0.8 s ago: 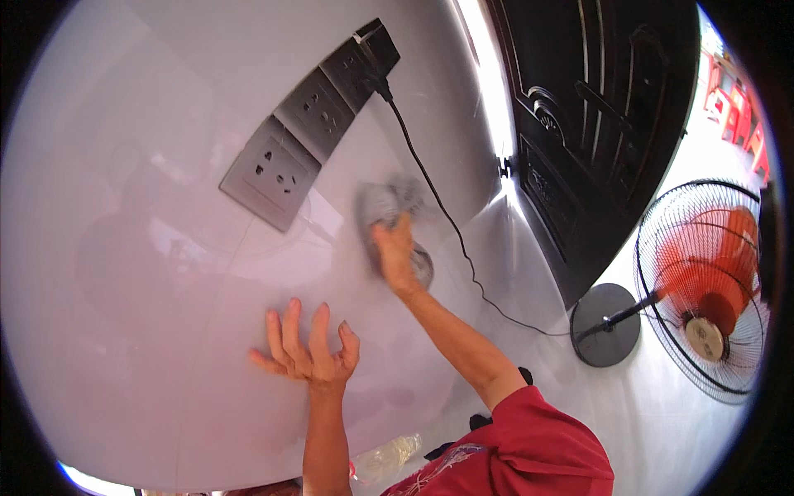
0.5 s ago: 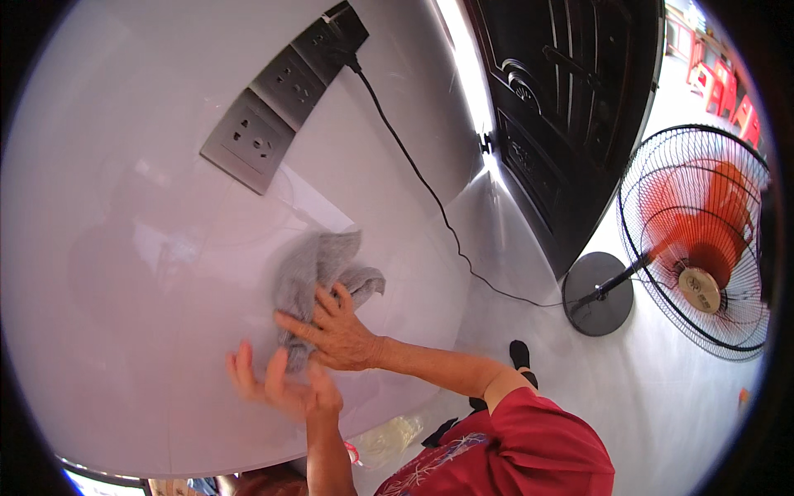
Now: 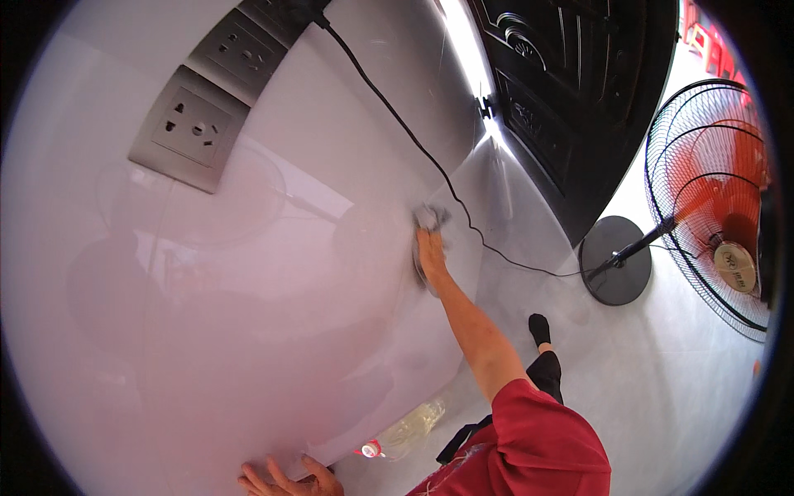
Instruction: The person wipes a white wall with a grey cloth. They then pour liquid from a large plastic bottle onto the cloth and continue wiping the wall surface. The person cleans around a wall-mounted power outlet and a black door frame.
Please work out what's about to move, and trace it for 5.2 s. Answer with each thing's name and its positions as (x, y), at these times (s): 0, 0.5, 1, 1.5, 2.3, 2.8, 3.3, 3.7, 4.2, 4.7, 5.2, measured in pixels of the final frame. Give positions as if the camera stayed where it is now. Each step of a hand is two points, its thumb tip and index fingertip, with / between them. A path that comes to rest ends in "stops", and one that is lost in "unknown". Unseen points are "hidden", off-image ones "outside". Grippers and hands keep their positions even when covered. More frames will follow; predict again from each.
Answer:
grey cloth: (427, 242) (429, 344) (305, 235) (190, 354) (276, 407) (388, 244) (417, 325) (276, 305) (355, 399) (526, 97) (583, 30)
black panelled door: (573, 68) (573, 68) (573, 68) (573, 68) (573, 68) (573, 68) (573, 68) (573, 68) (573, 68) (573, 68) outside
left hand: (298, 461)/(269, 459) (294, 444)/(278, 437) (313, 440)/(299, 435) outside (280, 473)/(249, 469) (271, 479)/(246, 480) (268, 477)/(246, 479) (265, 467)/(242, 464) (264, 466)/(241, 457) (284, 489)/outside (264, 406)/(237, 409)
right hand: (417, 234)/(427, 222) (430, 320)/(427, 324) (288, 284)/(286, 228) (225, 393)/(178, 391) (299, 439)/(286, 448) (381, 235)/(387, 216) (419, 301)/(422, 304) (263, 339)/(260, 292) (366, 422)/(356, 428) (534, 101)/(521, 63) (572, 11)/outside

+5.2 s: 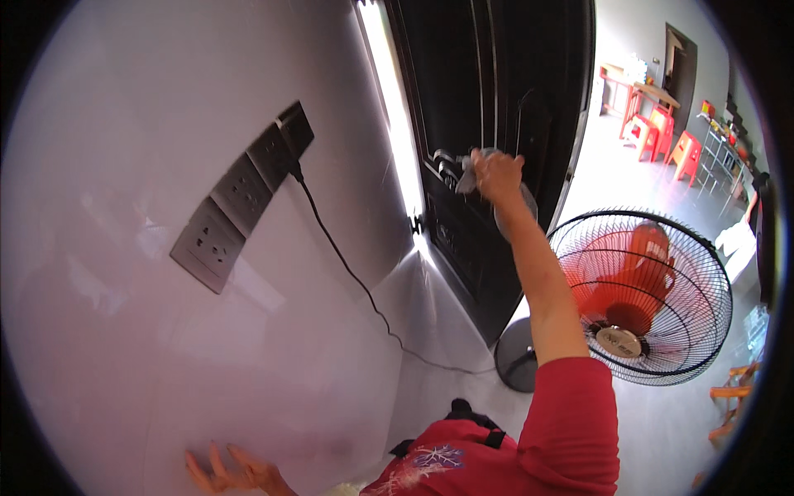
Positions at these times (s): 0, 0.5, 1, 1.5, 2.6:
grey cloth: (486, 180) (461, 188) (391, 206) (355, 224) (449, 196)
black panelled door: (499, 143) (491, 161) (458, 186) (399, 182) (385, 176)
left hand: (224, 446)/(204, 445) (220, 429)/(208, 429) (229, 439)/(223, 436) (231, 437)/(231, 435) (229, 434)/(223, 435)
right hand: (480, 164)/(477, 154) (464, 180)/(454, 162) (398, 196)/(394, 186) (343, 205)/(347, 202) (435, 172)/(436, 164)

